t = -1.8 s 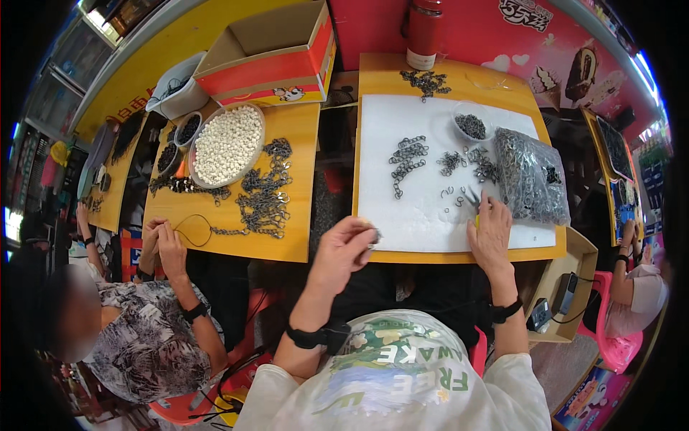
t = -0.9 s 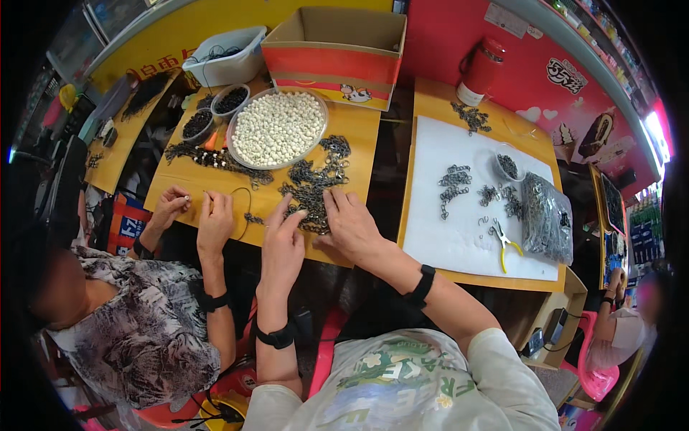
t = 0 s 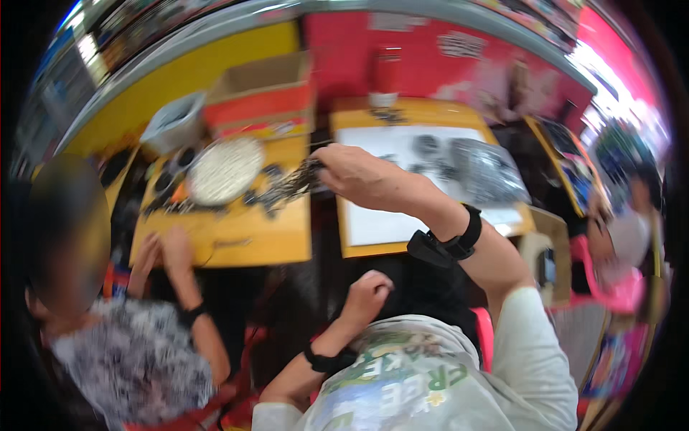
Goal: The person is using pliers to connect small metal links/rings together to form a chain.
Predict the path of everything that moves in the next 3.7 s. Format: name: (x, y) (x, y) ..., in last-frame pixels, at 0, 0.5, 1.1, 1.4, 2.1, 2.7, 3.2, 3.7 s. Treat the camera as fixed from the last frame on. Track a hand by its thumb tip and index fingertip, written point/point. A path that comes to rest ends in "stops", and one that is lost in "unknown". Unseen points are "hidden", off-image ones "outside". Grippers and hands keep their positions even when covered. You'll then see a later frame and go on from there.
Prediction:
bunch of dark metal chains: (293, 183) (626, 290) hidden (614, 383) hidden (623, 362) (628, 353) hidden
left hand: (380, 283)/(385, 281) (406, 272)/(407, 273) (397, 261)/(398, 263) (390, 268)/(391, 269) (387, 274)/(389, 276) (383, 276)/(386, 278) stops
right hand: (323, 178)/(319, 170) (630, 297)/(630, 292) unknown

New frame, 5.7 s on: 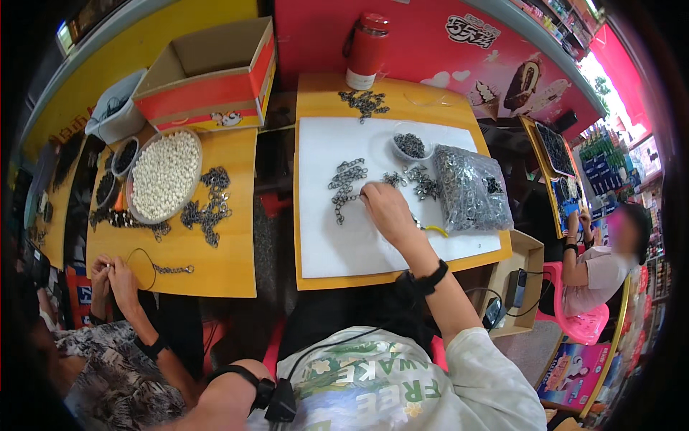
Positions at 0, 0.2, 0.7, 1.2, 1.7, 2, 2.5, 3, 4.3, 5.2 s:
short dark metal chain: hidden (374, 234) (385, 264) (357, 257) (371, 265) (371, 255) (354, 248) (339, 247) (379, 259) (381, 261)
right hand: (365, 199)/(367, 193) (375, 234)/(374, 227) (387, 268)/(382, 255) (399, 236)/(398, 229) (383, 259)/(382, 250) (391, 252)/(393, 244) (381, 228)/(379, 225) (384, 185)/(383, 185) (392, 255)/(388, 249) (390, 258)/(387, 252)

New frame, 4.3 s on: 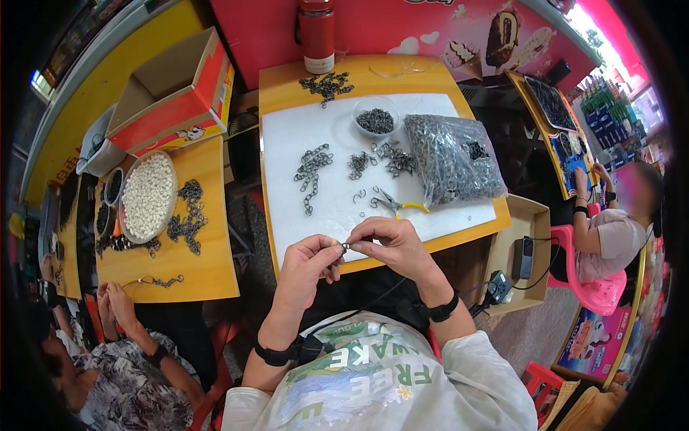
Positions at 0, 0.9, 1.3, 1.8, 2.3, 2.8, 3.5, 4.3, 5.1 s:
short dark metal chain: (341, 249) (344, 251) (336, 241) (332, 242) (325, 241) (323, 236) (337, 237) (325, 244) (331, 247)
small metal clasp: hidden hidden hidden hidden hidden (352, 224) (348, 238) hidden hidden
left hand: (336, 244)/(338, 249) (341, 248)/(342, 248) (335, 242)/(335, 235) (328, 238)/(331, 236) (322, 236)/(325, 235) (329, 232)/(326, 227) (331, 236)/(329, 232) (320, 232)/(325, 233) (335, 243)/(338, 240)
right hand: (355, 243)/(350, 237) (353, 246)/(349, 241) (347, 239)/(345, 230) (355, 225)/(353, 219) (401, 179)/(399, 176) (355, 225)/(358, 219) (351, 236)/(350, 230) (347, 239)/(344, 230) (349, 243)/(350, 232)

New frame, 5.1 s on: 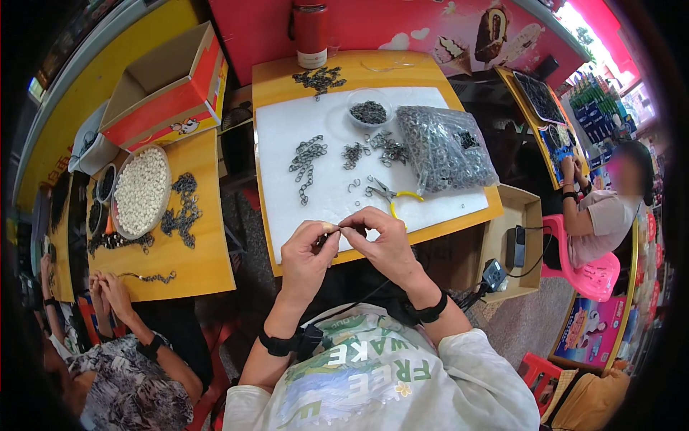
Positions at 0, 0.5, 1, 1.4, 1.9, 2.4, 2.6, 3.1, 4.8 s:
yellow-handled pliers: (392, 196) (392, 204) (392, 218) (399, 211) (366, 240) (369, 243) (369, 244) (368, 235) (366, 248)
left hand: (332, 231)/(335, 228) (323, 228)/(325, 223) (320, 225)/(321, 222) (326, 230)/(327, 226) (327, 236)/(329, 230) (330, 242)/(332, 232) (330, 241)/(334, 232) (326, 234)/(330, 230) (328, 244)/(328, 235)
right hand: (346, 230)/(347, 219) (393, 214)/(400, 194) (394, 238)/(403, 205) (403, 229)/(404, 203) (374, 257)/(364, 230) (378, 257)/(365, 233) (377, 256)/(367, 235) (364, 251)/(360, 230) (369, 260)/(365, 242)

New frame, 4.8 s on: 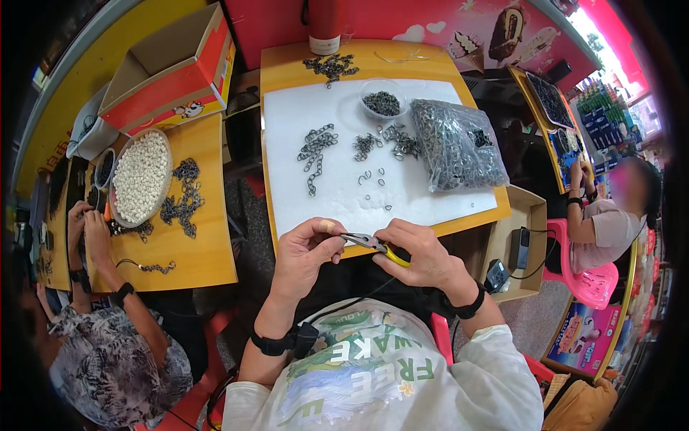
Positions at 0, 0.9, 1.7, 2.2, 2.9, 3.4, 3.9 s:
yellow-handled pliers: (379, 246) (354, 229) (371, 220) (268, 256) (243, 231) (427, 183) (460, 178)
short dark metal chain: (342, 237) (342, 231) (342, 232) (285, 247) (186, 248) stops
short dark metal chain: (312, 181) (312, 181) (312, 181) (312, 181) (312, 181) (311, 171) (315, 197)
left hand: (338, 239)/(338, 230) (341, 237)/(340, 230) (332, 232)/(330, 225) (269, 259)/(274, 249) (191, 241)/(190, 231) (315, 174)/(309, 168) (314, 202)/(311, 194)
right hand: (378, 257)/(376, 238) (348, 230)/(346, 215) (347, 232)/(342, 220) (303, 233)/(300, 214) (282, 230)/(286, 206) (395, 200)/(408, 177) (403, 188)/(404, 179)

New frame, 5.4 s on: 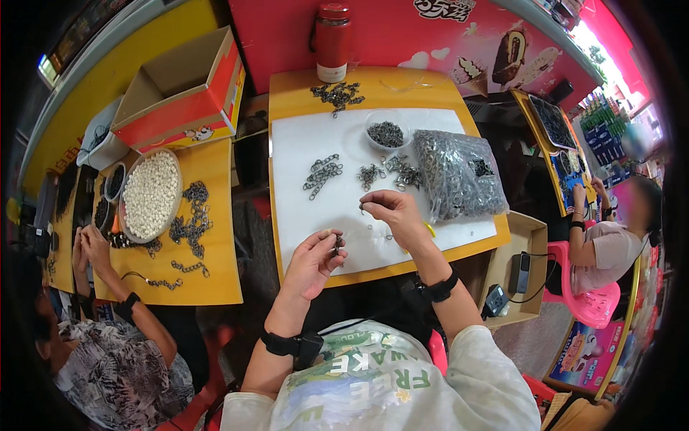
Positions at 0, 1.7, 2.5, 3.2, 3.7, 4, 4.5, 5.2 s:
short dark metal chain: (337, 244) (347, 250) (347, 253) (281, 245) (313, 254) (322, 254) (332, 256) (333, 256)
small metal clasp: hidden hidden hidden (346, 230) (332, 244) (330, 253) (340, 253) hidden
left hand: (329, 236)/(334, 230) (344, 253)/(347, 247) (349, 256)/(349, 247) (272, 234)/(276, 230) (308, 252)/(311, 247) (315, 251)/(318, 247) (329, 259)/(330, 251) (327, 254)/(330, 252)
right hand: (363, 207)/(359, 202) (366, 252)/(363, 240) (363, 250)/(371, 240) (349, 231)/(350, 222) (336, 243)/(335, 229) (336, 253)/(339, 237) (343, 255)/(348, 241) (345, 253)/(348, 243)

